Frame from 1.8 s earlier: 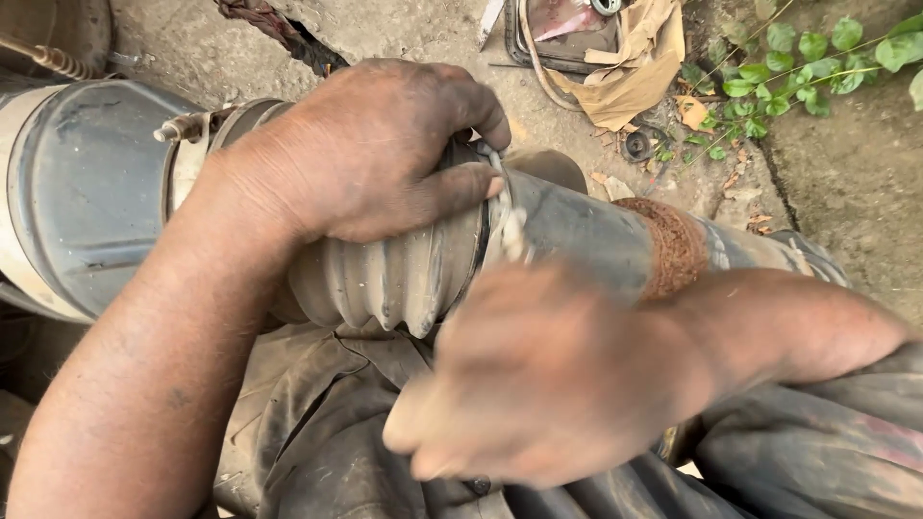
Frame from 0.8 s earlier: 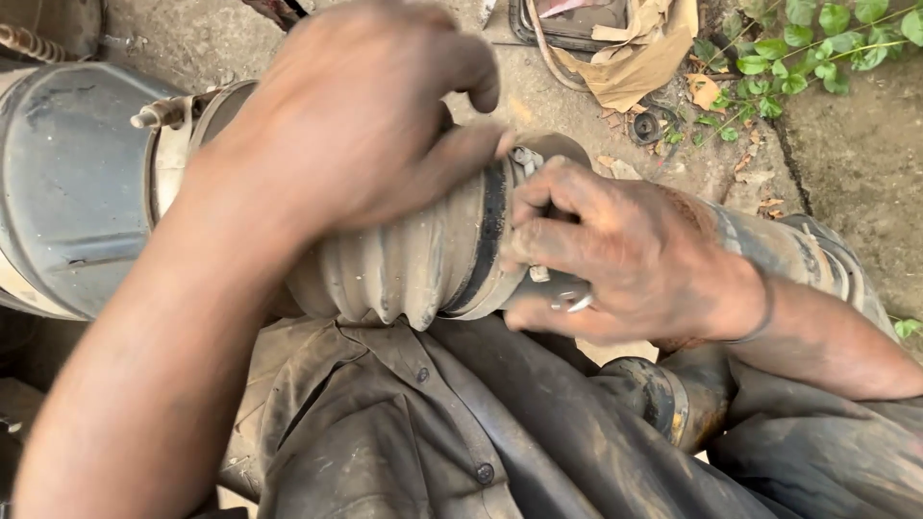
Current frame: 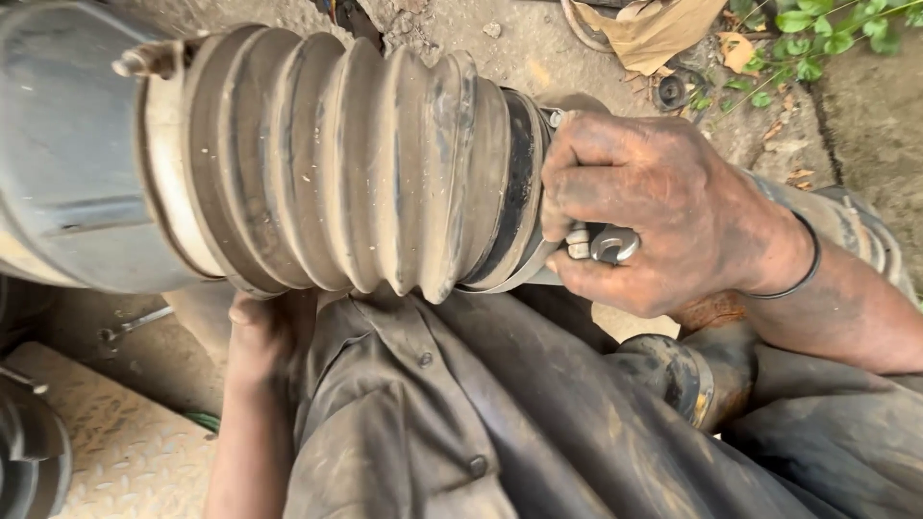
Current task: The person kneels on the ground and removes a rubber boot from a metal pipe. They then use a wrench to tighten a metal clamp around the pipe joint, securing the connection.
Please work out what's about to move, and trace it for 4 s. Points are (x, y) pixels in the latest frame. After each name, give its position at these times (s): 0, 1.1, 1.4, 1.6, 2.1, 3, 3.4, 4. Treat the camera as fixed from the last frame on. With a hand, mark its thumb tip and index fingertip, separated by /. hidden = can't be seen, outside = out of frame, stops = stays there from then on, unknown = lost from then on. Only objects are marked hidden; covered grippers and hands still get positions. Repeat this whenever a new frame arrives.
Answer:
ribbed rubber boot with grey housing: (245, 161) (249, 146) (251, 155) (244, 154) (239, 158) (241, 164) (221, 147) (252, 93)
small steel wrench: (614, 245) (597, 197) (604, 197) (608, 198) (606, 186) (657, 168) (578, 201) (523, 147)
metal hose clamp ring: (565, 231) (557, 203) (573, 205) (575, 207) (579, 202) (638, 196) (608, 281) (608, 281)
left hand: (234, 313)/(290, 216) (400, 304)/(392, 244) (422, 292)/(429, 260) (417, 282)/(427, 260) (409, 264)/(426, 255) (421, 275)/(435, 257) (339, 279)/(343, 233) (121, 145)/(258, 69)
right hand: (559, 248)/(570, 230) (530, 291)/(534, 84) (523, 294)/(548, 94) (530, 293)/(539, 89) (530, 278)/(535, 82) (616, 259)/(612, 91) (530, 280)/(506, 77) (476, 268)/(501, 31)

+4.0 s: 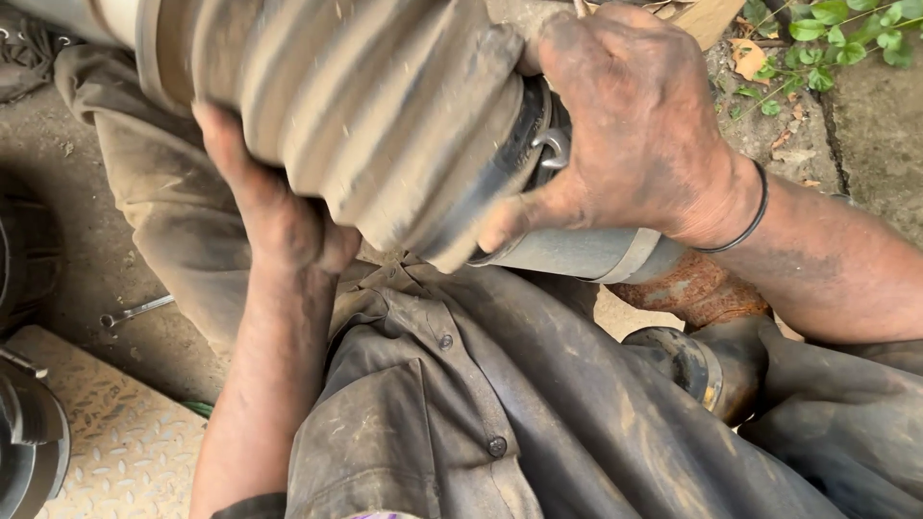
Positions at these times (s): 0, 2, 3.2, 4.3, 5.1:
ribbed rubber boot with grey housing: (288, 79) (232, 53) stops
long grey intake pipe with flat duct: (635, 259) (682, 116) (541, 114) (468, 79) (486, 86)
small steel wrench: (551, 147) hidden (481, 66) hidden (514, 79)
metal hose clamp ring: (635, 257) (635, 257) (635, 257) (455, 36) outside
left hand: (194, 124)/(304, 59) (468, 28)/(428, 10) (447, 121)/(415, 102) (516, 147)/(497, 133) (449, 81)/(406, 37)

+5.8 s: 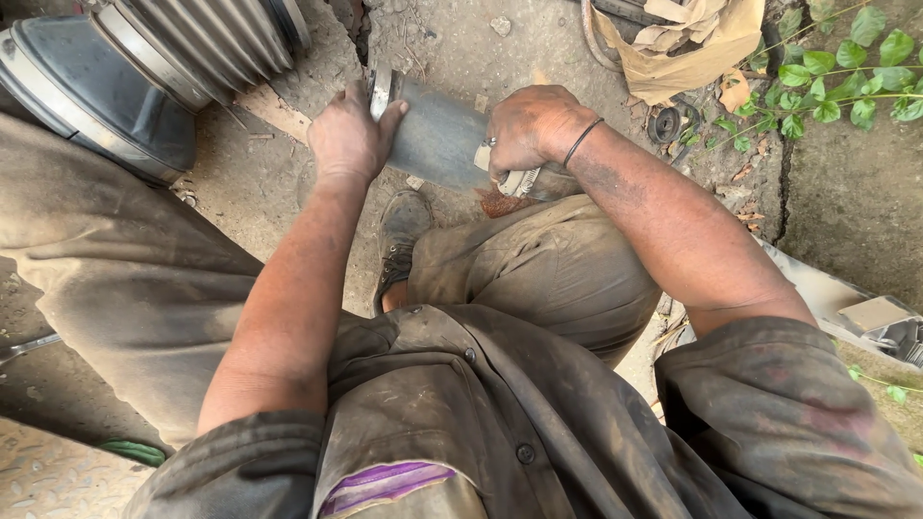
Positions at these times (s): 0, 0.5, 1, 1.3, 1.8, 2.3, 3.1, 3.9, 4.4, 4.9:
long grey intake pipe with flat duct: (461, 144) (455, 140) (452, 139) (446, 143) (446, 117) (564, 176) stops
metal hose clamp ring: (381, 92) (379, 95) (370, 74) (303, 89) (329, 146) (300, 166) (669, 100) (615, 141) stops
left hand: (394, 100)/(358, 94) (383, 107)/(355, 105) (373, 103)/(354, 100) (313, 118)/(304, 124) (323, 180)/(316, 176) (257, 208)/(265, 209) (319, 217)/(310, 202) (309, 224)/(298, 210) (297, 247)/(287, 239) (376, 203)/(356, 185)
right hand: (499, 181)/(504, 163) (494, 183)/(503, 161) (494, 184)/(509, 164) (490, 185)/(498, 165) (475, 140)/(487, 122) (355, 181)/(335, 137) (688, 138)/(668, 152) (506, 219)/(490, 232) (505, 233)/(491, 244) (523, 253)/(509, 261)

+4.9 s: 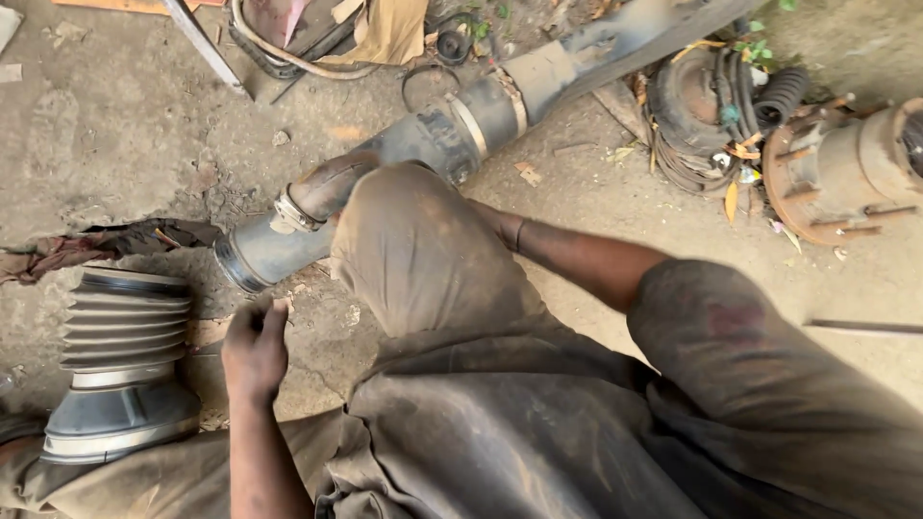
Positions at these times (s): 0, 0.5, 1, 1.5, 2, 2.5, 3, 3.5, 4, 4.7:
long grey intake pipe with flat duct: (418, 147) (414, 152) (417, 167) (416, 185) (425, 178) (386, 182) (388, 244) (340, 233) stops
small steel wrench: hidden (513, 86) (501, 84) (537, 120) (534, 118) (506, 82) (543, 223) (509, 187) (472, 146) (485, 183)
left hand: (279, 303)/(269, 306) (295, 202)/(260, 201) (315, 242)/(294, 229) (350, 271)/(335, 279) (339, 265)/(328, 290) (253, 240)/(254, 271) (343, 325)/(328, 321) (329, 351)/(310, 346) (325, 378)/(312, 376) (327, 373)/(315, 371)
right hand: (436, 224)/(439, 238) (494, 87)/(498, 94) (501, 89)/(513, 80) (527, 121)/(536, 118) (524, 112)/(532, 112) (498, 87)/(505, 98) (532, 214)/(541, 206) (503, 177)/(504, 189) (481, 128)/(476, 139) (510, 180)/(487, 179)

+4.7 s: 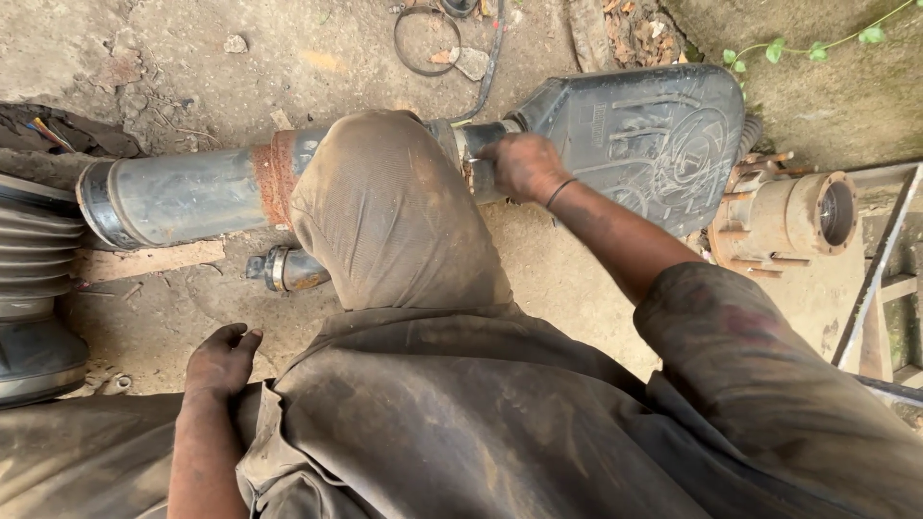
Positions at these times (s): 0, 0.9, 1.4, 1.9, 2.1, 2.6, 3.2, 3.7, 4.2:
small steel wrench: (476, 160) (474, 163) (480, 159) (482, 160) (483, 160) (487, 156) (473, 141) (459, 123) (443, 102)
right hand: (504, 164)/(478, 156) (478, 166)/(483, 165) (484, 162)/(488, 162) (463, 177)/(474, 174) (490, 170)/(497, 162) (503, 154)/(500, 152) (485, 132)/(486, 129) (419, 116)/(426, 101) (432, 104)/(438, 92)

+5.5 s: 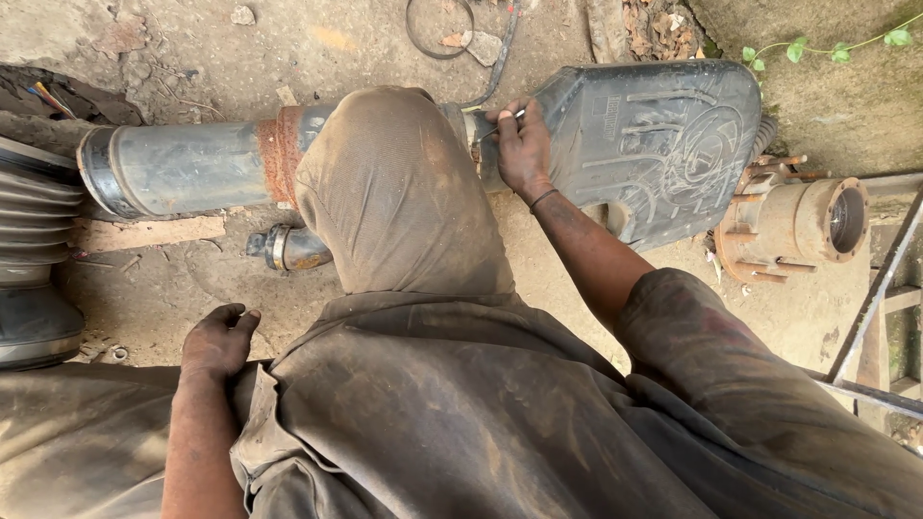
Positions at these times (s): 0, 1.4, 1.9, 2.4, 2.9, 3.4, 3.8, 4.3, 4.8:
small steel wrench: (505, 121) (483, 123) (464, 47) (465, 93) (466, 131) (486, 133) (502, 135) (492, 131) hidden
right hand: (507, 110)/(508, 110) (484, 94)/(479, 81) (444, 45)/(445, 51) (412, 74)/(410, 86) (421, 96)/(423, 112) (473, 163)/(471, 168) (520, 108)/(521, 114) (508, 90)/(512, 89) (449, 80)/(461, 90)

